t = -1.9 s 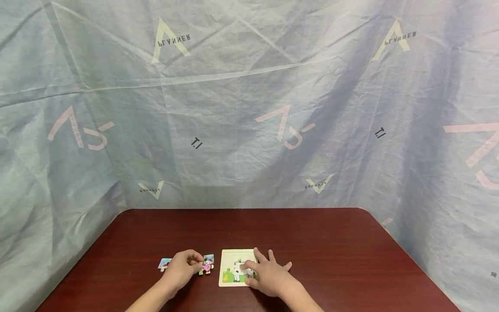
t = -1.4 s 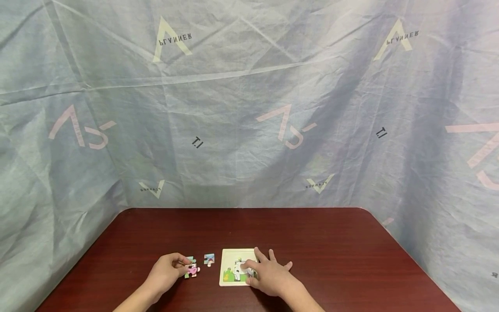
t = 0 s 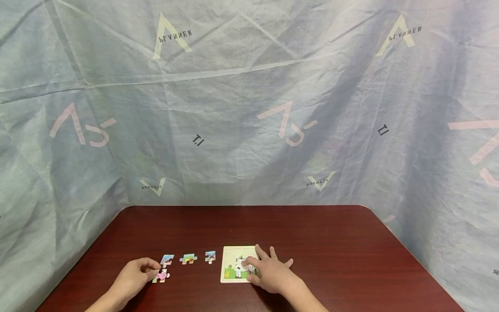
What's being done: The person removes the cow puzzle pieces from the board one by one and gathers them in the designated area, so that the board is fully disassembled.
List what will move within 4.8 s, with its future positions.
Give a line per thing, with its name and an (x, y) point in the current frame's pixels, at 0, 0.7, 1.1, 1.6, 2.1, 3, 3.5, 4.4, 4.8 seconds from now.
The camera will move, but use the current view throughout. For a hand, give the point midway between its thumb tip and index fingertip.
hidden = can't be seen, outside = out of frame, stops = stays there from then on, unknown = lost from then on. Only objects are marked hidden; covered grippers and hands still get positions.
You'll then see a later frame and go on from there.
left hand: (162, 271) (162, 271) (161, 271) (163, 269) (184, 266) (222, 263) (238, 264) (244, 263) (244, 263)

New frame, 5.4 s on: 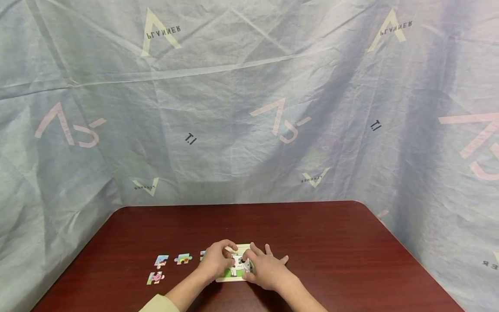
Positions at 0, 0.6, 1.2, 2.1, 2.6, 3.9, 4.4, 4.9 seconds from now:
white cow body puzzle piece: (236, 260) (235, 260) (230, 261) (201, 267) (189, 271) (182, 276) stops
left hand: (239, 257) (237, 253) (231, 255) (203, 262) (190, 265) (184, 268) (196, 266) (225, 264)

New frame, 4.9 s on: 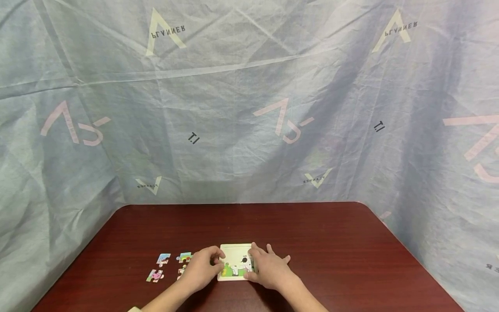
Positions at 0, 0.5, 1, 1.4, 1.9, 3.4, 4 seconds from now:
black-spotted cow rear puzzle piece: (246, 260) (246, 260) (247, 261) (246, 261) (246, 260) (239, 258) (221, 259)
left hand: (227, 263) (244, 260) (245, 260) (247, 262) (247, 261) (238, 255) (221, 255)

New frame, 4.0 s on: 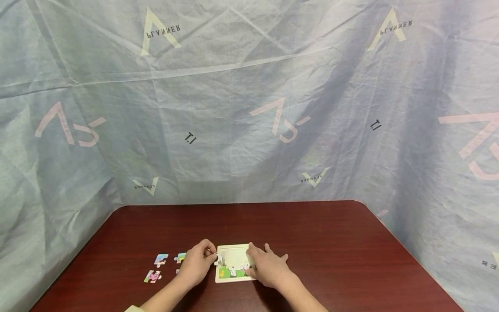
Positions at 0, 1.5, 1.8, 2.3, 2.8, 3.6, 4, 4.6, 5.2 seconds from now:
black-spotted cow rear puzzle piece: (219, 259) (203, 272) (203, 271) hidden hidden hidden hidden hidden hidden
left hand: (219, 255) (203, 266) (203, 266) (211, 266) (226, 268) (232, 270) (231, 270) (229, 266) (220, 261)

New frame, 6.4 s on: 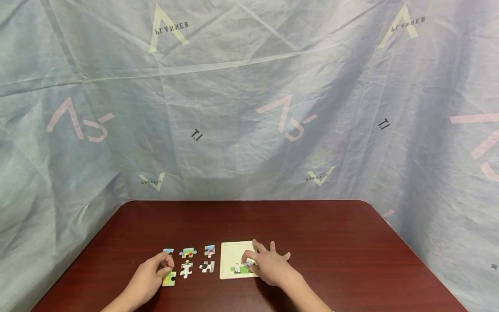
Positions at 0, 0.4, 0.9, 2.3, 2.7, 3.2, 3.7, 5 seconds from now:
yellow-green corner puzzle piece: (169, 278) (154, 284) (149, 287) stops
left hand: (174, 268) (160, 273) (155, 275) (202, 265) (222, 259) (235, 260) (241, 266) (241, 266)

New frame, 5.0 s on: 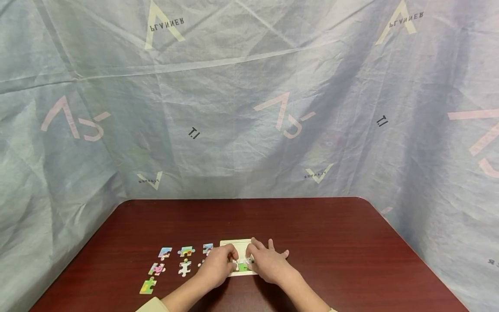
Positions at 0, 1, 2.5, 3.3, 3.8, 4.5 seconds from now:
cow legs and grass puzzle piece: (239, 267) (230, 267) (184, 281) (177, 286) (179, 287) hidden
left hand: (239, 264) (230, 260) (184, 273) (178, 277) (185, 274) (214, 268)

